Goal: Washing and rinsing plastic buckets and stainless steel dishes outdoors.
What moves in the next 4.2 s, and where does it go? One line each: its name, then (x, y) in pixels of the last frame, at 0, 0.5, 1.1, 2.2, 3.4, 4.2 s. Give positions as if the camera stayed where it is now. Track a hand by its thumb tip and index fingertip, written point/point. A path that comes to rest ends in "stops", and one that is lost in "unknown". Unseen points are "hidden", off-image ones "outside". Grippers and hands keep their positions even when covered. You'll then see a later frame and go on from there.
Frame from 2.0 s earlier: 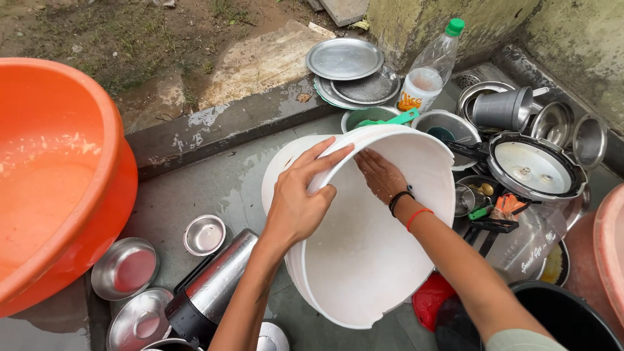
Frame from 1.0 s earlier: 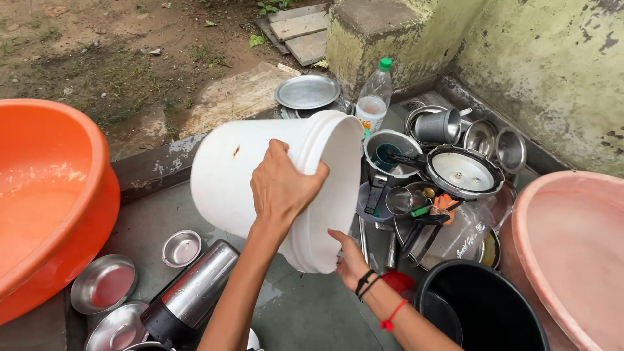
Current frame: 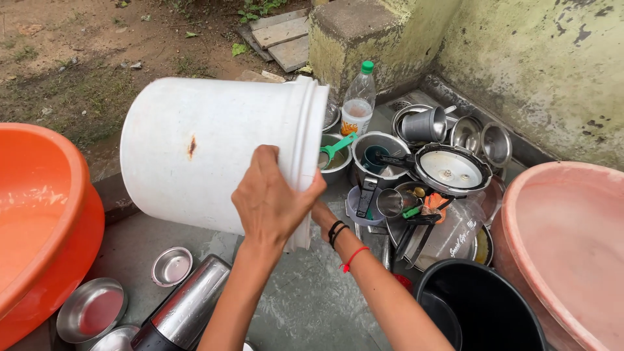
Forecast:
white plastic bucket: (226, 159) (295, 212) (292, 200) (315, 202) (298, 197) (307, 217)
black plastic bucket: (478, 308) (472, 329) (591, 239) outside (464, 100) (254, 83)
left hand: (316, 173)/(275, 155) (255, 188)/(241, 204) (261, 238)/(253, 246) (299, 215)/(295, 205) (322, 191)/(323, 188) (200, 96)/(167, 43)
right hand: (303, 191)/(301, 188) (476, 280)/(483, 257) outside outside (458, 86)/(475, 71) (337, 126)/(313, 136)

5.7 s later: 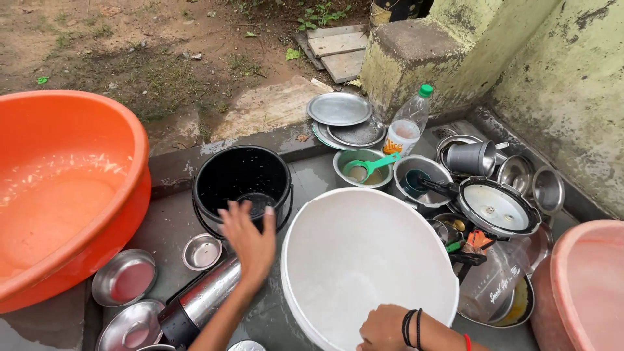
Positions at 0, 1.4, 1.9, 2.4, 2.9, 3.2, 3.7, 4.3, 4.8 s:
white plastic bucket: (369, 265) (380, 276) (363, 267) (359, 269) (361, 271) (372, 269) (370, 267) (361, 268) (361, 255)
left hand: (266, 211)/(243, 204) (329, 232)/(344, 197) (338, 224)/(357, 189) (333, 223)/(349, 192) (335, 222)/(357, 190) (329, 222)/(349, 187) (347, 211)/(370, 184) (325, 204)/(323, 182) (317, 263)/(284, 218)
right hand: (360, 347)/(374, 340) (351, 335)/(358, 307) (337, 271)/(334, 252) (327, 244)/(326, 228) (320, 281)/(330, 255) (314, 223)/(315, 216) (289, 286)/(282, 275) (339, 347)/(331, 327) (311, 325)/(298, 305)

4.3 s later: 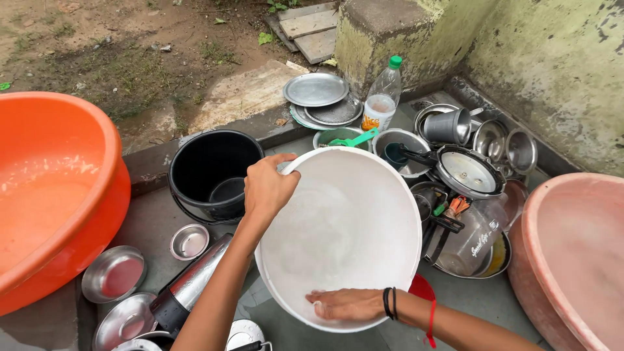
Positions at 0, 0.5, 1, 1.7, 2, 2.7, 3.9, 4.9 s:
white plastic bucket: (339, 237) (336, 224) (358, 227) (334, 228) (338, 241) (344, 244) (368, 217) (305, 208)
black plastic bucket: (216, 176) (216, 176) (216, 176) (216, 176) (216, 176) (216, 176) (209, 168) outside
left hand: (294, 175)/(292, 154) (291, 234)/(254, 192) (309, 191)/(325, 149) (328, 267)/(307, 250) (354, 232)/(319, 236) (326, 160)/(310, 185) (278, 192)/(285, 204) (232, 197)/(237, 206)
right hand: (320, 311)/(314, 296) (290, 292)/(278, 277) (365, 228)/(355, 206) (343, 264)/(365, 289) (370, 256)/(385, 252) (336, 165)/(339, 180) (239, 151)/(241, 158) outside

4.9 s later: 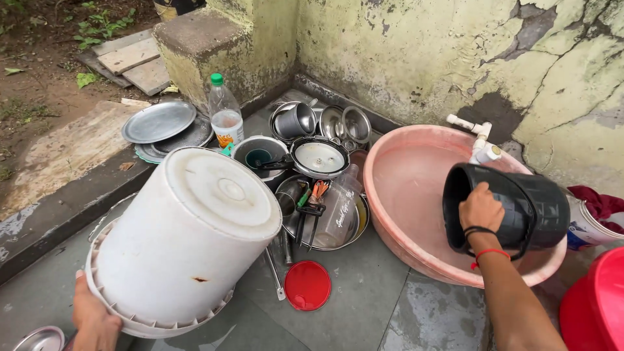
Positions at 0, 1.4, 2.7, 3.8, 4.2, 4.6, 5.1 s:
white plastic bucket: (183, 244) (168, 251) (173, 246) (185, 235) (170, 234) (163, 231) (159, 233)
black plastic bucket: (505, 210) (237, 126) (213, 125) (197, 92) (198, 94) (173, 91) (141, 90)
left hand: (80, 272)/(96, 278) (171, 217)/(99, 223) (92, 268)/(81, 273) (130, 309)/(165, 303) (102, 294)/(144, 305) (88, 228)/(74, 265) (78, 228)/(63, 261)
right hand: (473, 196)/(480, 193) (307, 89)/(308, 88) (281, 101)/(277, 97) (257, 87)/(249, 84) (278, 81)/(278, 75) (225, 80)/(219, 78) (197, 75)/(193, 71)

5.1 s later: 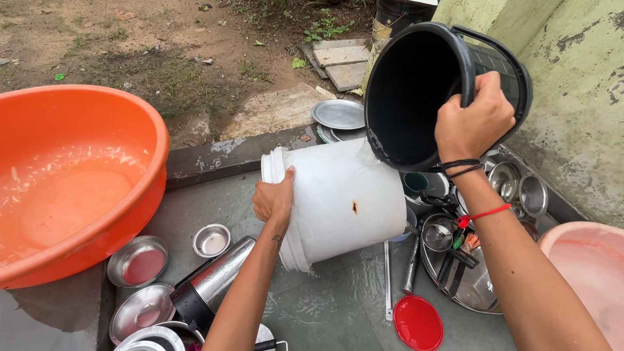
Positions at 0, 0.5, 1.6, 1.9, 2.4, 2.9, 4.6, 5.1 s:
white plastic bucket: (334, 203) (330, 203) (277, 108) (313, 102) outside hidden hidden hidden
black plastic bucket: (446, 98) (460, 82) (320, 247) (324, 220) stops
left hand: (293, 170)/(268, 187) (284, 172)/(256, 188) (318, 104)/(289, 89) (366, 130)/(345, 110) outside unknown
right hand: (471, 99)/(475, 96) (448, 88)/(456, 77) (355, 251)/(357, 253) (367, 236)/(383, 231) outside unknown

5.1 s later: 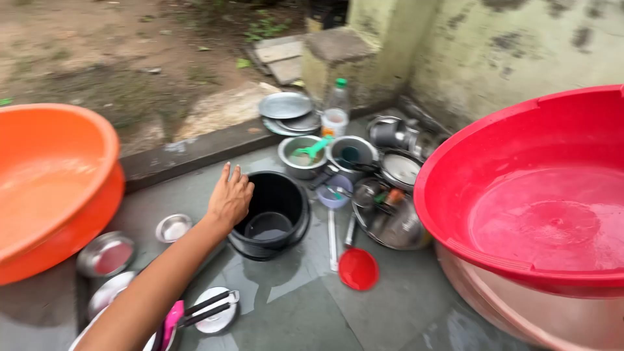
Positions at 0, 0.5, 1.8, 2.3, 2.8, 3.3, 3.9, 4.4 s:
black plastic bucket: (270, 214) (270, 214) (270, 214) (316, 221) (437, 271) (438, 279) (367, 240) (367, 240)
red plastic basin: (545, 300) (331, 118) (228, 172) (221, 173) stops
small steel bowl: (174, 228) (174, 228) (142, 232) (185, 189) (318, 211) (321, 222) (295, 210) (295, 210)
steel kettle with black handle: (207, 262) (207, 262) (207, 262) (207, 262) (207, 262) (207, 262) (212, 259) (289, 240)
left hand: (245, 199)/(247, 186) (220, 245)/(197, 230) (156, 254)/(145, 256) (195, 216)/(189, 208) (312, 227)/(306, 219) (320, 245)/(309, 234) (192, 262)/(173, 278) (268, 217)/(273, 207)

